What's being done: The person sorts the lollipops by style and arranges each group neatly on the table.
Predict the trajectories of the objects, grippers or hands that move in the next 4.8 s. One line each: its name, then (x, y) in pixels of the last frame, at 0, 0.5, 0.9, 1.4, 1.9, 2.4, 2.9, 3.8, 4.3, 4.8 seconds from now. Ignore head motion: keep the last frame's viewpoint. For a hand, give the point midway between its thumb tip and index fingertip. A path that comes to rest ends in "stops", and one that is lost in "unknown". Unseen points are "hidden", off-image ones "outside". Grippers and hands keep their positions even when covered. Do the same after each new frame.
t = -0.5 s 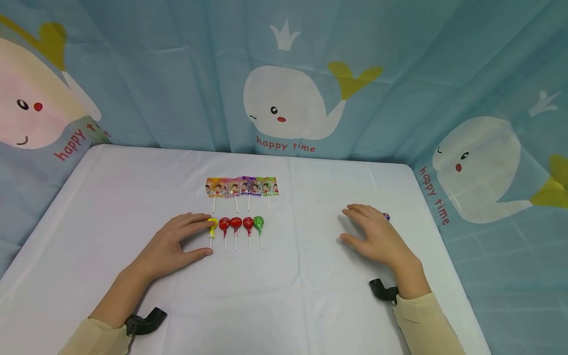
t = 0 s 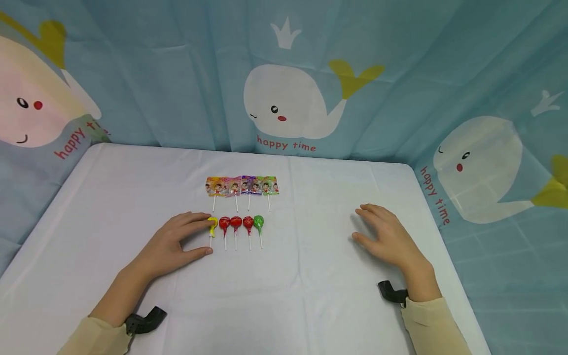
purple round lollipop: (390, 223) (390, 223) (390, 223) (390, 223) (390, 223) (392, 226) (392, 226) (381, 219) (373, 216) (362, 215)
right hand: (351, 225) (361, 225) (367, 225) (375, 227) (383, 229) (386, 230) (385, 230) (374, 225) (366, 222) (355, 220)

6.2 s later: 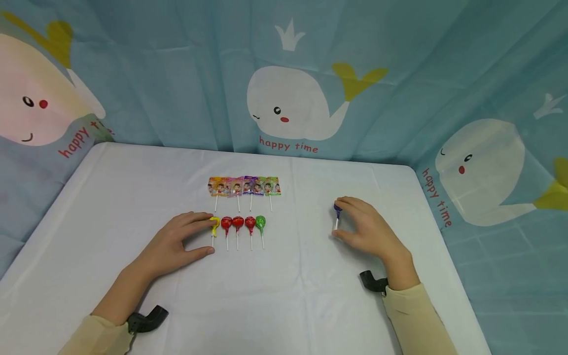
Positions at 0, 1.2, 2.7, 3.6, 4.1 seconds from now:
purple round lollipop: (338, 214) (324, 215) (296, 217) (276, 225) (272, 229)
right hand: (331, 220) (316, 221) (288, 225) (267, 231) (262, 236)

